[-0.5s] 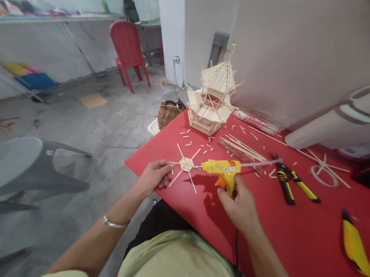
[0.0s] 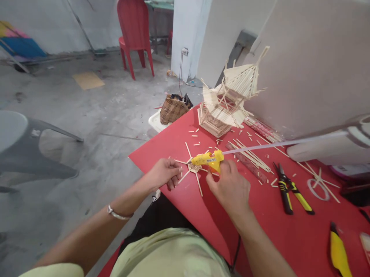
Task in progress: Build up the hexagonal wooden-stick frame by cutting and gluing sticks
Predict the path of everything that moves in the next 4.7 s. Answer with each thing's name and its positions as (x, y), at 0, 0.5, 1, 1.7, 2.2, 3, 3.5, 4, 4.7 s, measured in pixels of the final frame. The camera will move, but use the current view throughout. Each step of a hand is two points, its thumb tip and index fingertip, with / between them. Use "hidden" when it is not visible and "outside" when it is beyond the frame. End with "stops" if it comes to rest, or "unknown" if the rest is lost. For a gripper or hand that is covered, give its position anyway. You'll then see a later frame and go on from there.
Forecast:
yellow hot glue gun: (210, 160) (205, 160) (202, 162) (199, 162) (198, 163) (227, 168) (229, 168) (229, 169) (230, 172)
hexagonal six-spoke stick frame: (194, 165) (193, 167) (193, 167) (194, 167) (193, 167) (216, 173) stops
left hand: (188, 170)/(181, 174) (186, 166)/(179, 171) (182, 161)/(179, 164) (180, 160)/(180, 162) (179, 161)/(180, 163) (202, 164)/(204, 166) stops
right hand: (213, 171)/(219, 164) (213, 170)/(215, 161) (212, 171)/(213, 165) (208, 171)/(210, 162) (207, 171)/(210, 162) (235, 178)/(236, 170) (236, 177)/(239, 174) (238, 179)/(239, 172) (239, 181)/(242, 176)

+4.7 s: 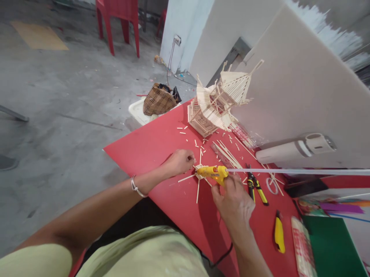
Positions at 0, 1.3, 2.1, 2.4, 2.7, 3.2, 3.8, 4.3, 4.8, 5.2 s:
yellow hot glue gun: (215, 172) (214, 172) (215, 175) (215, 175) (215, 175) (216, 171) (217, 173) (216, 173) (219, 169) (241, 179)
left hand: (191, 163)/(192, 165) (191, 164)/(191, 165) (191, 163)/(192, 165) (191, 163)/(192, 165) (191, 163)/(192, 164) (193, 162)/(191, 164) (194, 162)/(193, 163) (195, 162)/(193, 163) (194, 162)/(193, 164) (199, 165)/(194, 169)
right hand: (222, 181)/(225, 176) (221, 181)/(224, 176) (222, 186)/(225, 180) (222, 186)/(224, 180) (222, 186)/(225, 180) (222, 182)/(226, 177) (222, 184)/(225, 178) (224, 184)/(226, 178) (220, 179)/(227, 173) (237, 189)/(237, 188)

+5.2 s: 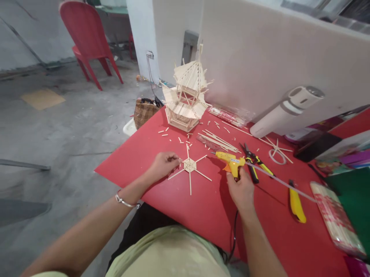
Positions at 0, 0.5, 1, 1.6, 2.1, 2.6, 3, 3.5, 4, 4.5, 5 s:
left hand: (182, 161)/(179, 166) (185, 162)/(180, 168) (187, 161)/(179, 169) (188, 163)/(181, 170) (187, 163)/(180, 170) (188, 163)/(181, 171) (187, 163)/(181, 169) (187, 164)/(181, 170) (187, 161)/(181, 169) (176, 167)/(176, 170) (181, 161)/(179, 159)
right hand: (229, 172)/(232, 171) (214, 178)/(213, 171) (195, 182)/(193, 185) (196, 182)/(194, 185) (195, 183)/(192, 185) (195, 183)/(192, 185) (195, 183)/(192, 185) (195, 183)/(192, 185) (194, 183)/(192, 185) (195, 183)/(191, 180) (231, 179)/(234, 172)

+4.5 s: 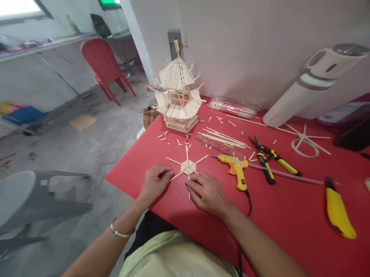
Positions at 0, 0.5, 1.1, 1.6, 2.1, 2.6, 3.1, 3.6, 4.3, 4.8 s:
yellow hot glue gun: (236, 165) (235, 165) (232, 163) (205, 158) (199, 159) (199, 158) (198, 158) (198, 158) (198, 159) (198, 163)
left hand: (171, 171)/(172, 174) (177, 165)/(176, 163) (175, 163)/(173, 165) (177, 167)/(172, 166) stops
right hand: (192, 188)/(187, 185) (236, 180)/(241, 172) (225, 178)/(230, 174) (197, 169)/(211, 163) (200, 168)/(206, 164) (202, 167)/(206, 162) (202, 167)/(206, 161) (202, 167)/(206, 163) (203, 168)/(207, 162) (203, 172)/(206, 167)

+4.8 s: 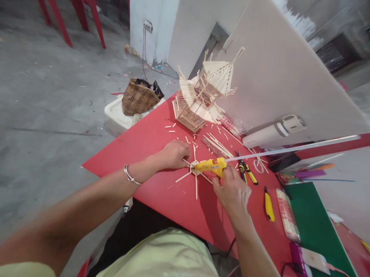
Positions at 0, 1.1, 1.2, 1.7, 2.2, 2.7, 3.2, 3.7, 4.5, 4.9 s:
yellow hot glue gun: (213, 165) (214, 168) (213, 168) (213, 169) (224, 168) (234, 184) (237, 184) stops
left hand: (191, 164)/(184, 162) (191, 164)/(184, 162) (190, 164)/(184, 162) (190, 164)/(184, 162) (187, 157)/(186, 161) (190, 152)/(186, 155) (188, 153)/(188, 153) (192, 164)/(191, 165) (192, 166)/(194, 166) (193, 166)/(194, 165)
right hand: (219, 175)/(223, 171) (221, 178)/(223, 175) (221, 177)/(223, 175) (221, 178)/(222, 177) (216, 178)/(225, 180) (238, 192)/(232, 196) (240, 191)/(239, 186) (205, 189)/(201, 186) stops

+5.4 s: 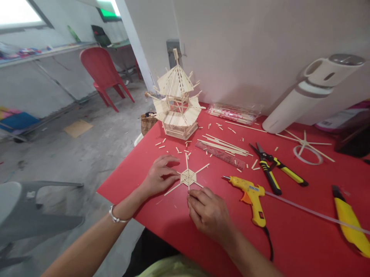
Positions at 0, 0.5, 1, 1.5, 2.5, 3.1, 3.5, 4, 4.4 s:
black and yellow snips: (269, 164) (269, 164) (269, 164) (265, 157) (262, 160) stops
clear plastic ruler: (220, 155) (220, 155) (220, 155) (220, 155) (216, 152) (214, 160) (206, 165) stops
long wooden stick: hidden hidden hidden hidden (221, 114) (193, 149) (192, 168) (195, 170) (196, 173)
left hand: (178, 175)/(180, 177) (167, 170)/(172, 175) (163, 160)/(162, 168) (202, 145)/(203, 148) (220, 115)/(221, 125) (206, 132)/(205, 130) (207, 145)/(204, 135) (208, 145)/(202, 136) (210, 148)/(203, 140)
right hand: (193, 204)/(186, 200) (189, 207)/(184, 199) (200, 198)/(194, 190) (268, 167)/(277, 161) (226, 164)/(230, 157) (216, 194)/(219, 208) (206, 196)/(208, 207) (206, 192)/(208, 204) (205, 192)/(206, 203)

